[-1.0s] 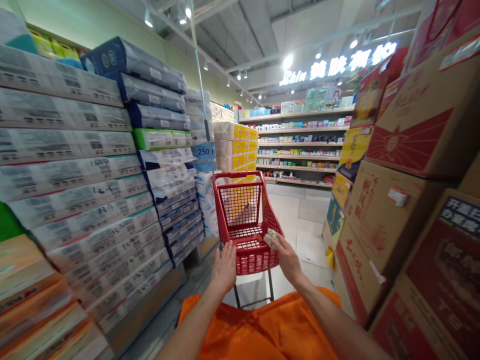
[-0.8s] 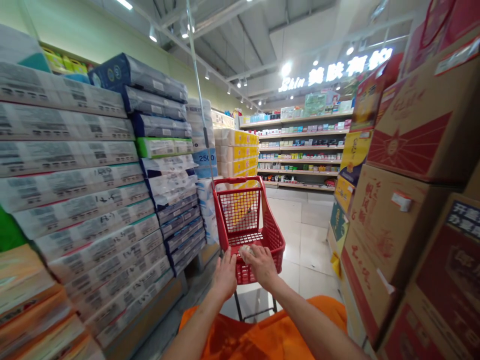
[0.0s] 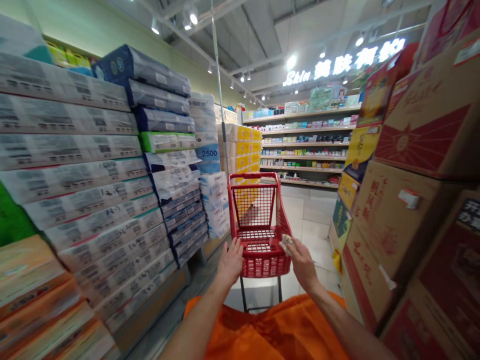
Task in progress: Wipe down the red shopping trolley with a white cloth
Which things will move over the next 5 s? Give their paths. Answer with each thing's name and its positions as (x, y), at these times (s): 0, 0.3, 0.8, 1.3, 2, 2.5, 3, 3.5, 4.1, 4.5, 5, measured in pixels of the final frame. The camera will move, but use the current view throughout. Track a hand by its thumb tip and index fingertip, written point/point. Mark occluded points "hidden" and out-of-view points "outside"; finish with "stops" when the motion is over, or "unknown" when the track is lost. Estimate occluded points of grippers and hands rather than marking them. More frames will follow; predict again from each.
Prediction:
white cloth: (286, 243) (259, 247) (270, 243) (271, 242) (268, 243) (245, 260) (249, 264) (261, 274) (256, 280) (270, 254) (286, 267)
left hand: (241, 257)/(245, 246) (247, 260)/(250, 244) (242, 260)/(248, 243) (236, 261)/(244, 243) (236, 259)/(244, 242) (250, 266)/(252, 259) (232, 294)/(237, 279) (251, 283)/(255, 261) (255, 269)/(256, 277) (260, 273)/(262, 272) (267, 284)/(272, 278)
right hand: (286, 253)/(279, 244) (272, 256)/(262, 248) (278, 251)/(270, 244) (277, 250)/(269, 241) (274, 249)/(269, 242) (250, 274)/(245, 256) (252, 278)/(243, 273) (270, 274)/(261, 265) (257, 299)/(251, 279) (277, 271)/(268, 266) (292, 273)/(280, 264)

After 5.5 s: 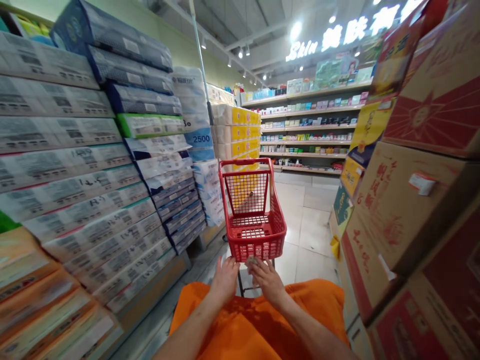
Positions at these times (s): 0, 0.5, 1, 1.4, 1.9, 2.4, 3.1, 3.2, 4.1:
white cloth: (251, 264) (240, 257) (267, 235) (280, 238) (290, 225) (262, 230) (264, 223) (264, 226) (255, 230)
left hand: (233, 275)/(241, 262) (222, 276)/(228, 260) (243, 272)/(248, 257) (255, 273)/(259, 259) (254, 270)/(260, 256) (236, 257)/(241, 235) unknown
right hand: (253, 269)/(247, 264) (245, 269)/(238, 263) (272, 256)/(264, 246) (287, 255)/(278, 245) (294, 247)/(286, 235) (261, 235)/(254, 229) (268, 225)/(262, 222) (268, 231)/(262, 223) (261, 239)/(251, 227)

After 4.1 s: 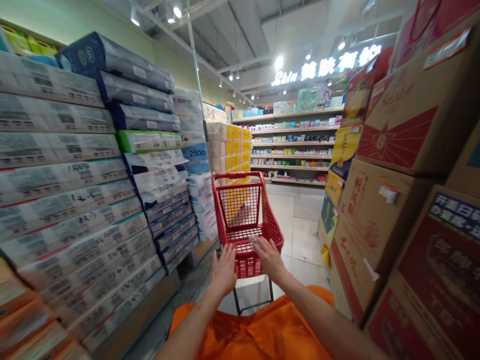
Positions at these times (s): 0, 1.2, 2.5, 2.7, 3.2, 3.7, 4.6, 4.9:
red shopping trolley: (246, 226) (247, 227) (247, 225) (247, 225) (247, 225) (250, 229) (242, 238) (244, 240)
white cloth: (254, 242) (244, 245) (268, 237) (261, 237) (270, 235) (292, 234) (284, 228) (260, 228)
left hand: (234, 272)/(236, 248) (233, 272)/(237, 249) (235, 270)/(238, 249) (233, 270)/(238, 249) (245, 267)/(245, 250) (260, 260)/(265, 239) (219, 248)/(224, 226) (212, 247)/(216, 226)
right hand: (260, 250)/(251, 239) (256, 254)/(246, 243) (272, 248)/(264, 235) (268, 249)/(260, 237) (276, 245)/(269, 235) (297, 240)/(287, 233) (281, 234)/(273, 224) (264, 237)/(257, 225)

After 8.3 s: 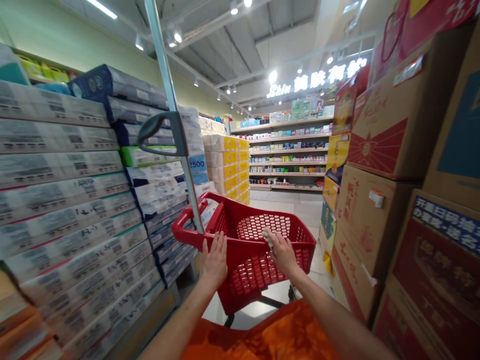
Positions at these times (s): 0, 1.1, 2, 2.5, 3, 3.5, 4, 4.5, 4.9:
white cloth: (268, 236) (172, 171) (207, 265) (221, 244) (244, 239) (269, 255) (288, 269) (309, 262) (285, 266)
left hand: (224, 259)/(227, 236) (182, 252)/(187, 230) (187, 271)/(193, 247) (199, 276)/(206, 252) (224, 277)/(232, 254) (256, 275)/(261, 255) (275, 275)/(281, 256) (279, 275)/(285, 256) (263, 273)/(267, 252)
right hand: (270, 247)/(262, 232) (188, 191)/(171, 183) (216, 274)/(204, 268) (230, 264)/(219, 254) (252, 261)/(242, 251) (277, 266)/(267, 258) (293, 271)/(282, 264) (318, 272)/(305, 256) (293, 270)/(280, 261)

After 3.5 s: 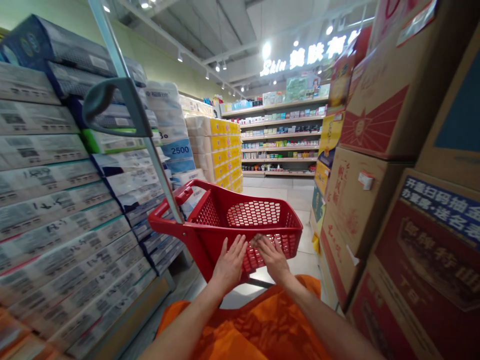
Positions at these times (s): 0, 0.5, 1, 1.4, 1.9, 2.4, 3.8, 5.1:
white cloth: (257, 242) (275, 254) (296, 247) (272, 252) (253, 244) (230, 230) (194, 221) (264, 222)
left hand: (242, 263)/(248, 242) (261, 262)/(268, 242) (265, 262)/(272, 243) (249, 260)/(254, 240) (237, 261)/(242, 241) (214, 267)/(221, 244) (180, 249)/(185, 225) (213, 248)/(216, 226)
right hand: (264, 253)/(254, 245) (280, 256)/(269, 250) (305, 256)/(292, 242) (280, 255)/(268, 247) (262, 254)/(250, 245) (243, 251)/(230, 241) (206, 231)/(194, 222) (278, 233)/(265, 223)

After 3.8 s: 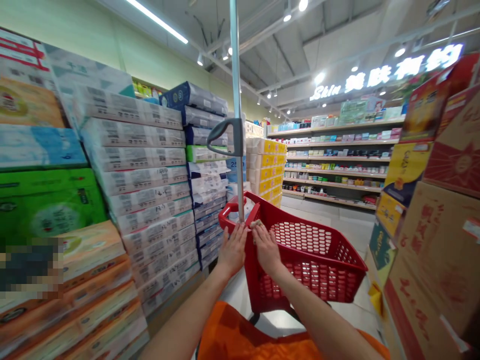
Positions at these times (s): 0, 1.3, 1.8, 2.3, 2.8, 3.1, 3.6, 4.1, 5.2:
red shopping trolley: (291, 255) (285, 248) (285, 248) (287, 249) (291, 251) (294, 252) (291, 259) stops
white cloth: (255, 226) (319, 247) (350, 249) (345, 248) (280, 233) (239, 186) (231, 185) (233, 183) (236, 176)
left hand: (243, 247)/(248, 228) (268, 257)/(272, 236) (269, 257)/(271, 236) (271, 260)/(272, 237) (237, 238)/(238, 221) (228, 237)/(232, 219) stops
right hand: (264, 238)/(255, 227) (336, 263)/(321, 247) (350, 261)/(337, 245) (343, 261)/(331, 244) (283, 246)/(278, 231) (240, 203)/(233, 190) (236, 202)/(226, 198) (238, 205)/(228, 200) (244, 195)/(234, 189)

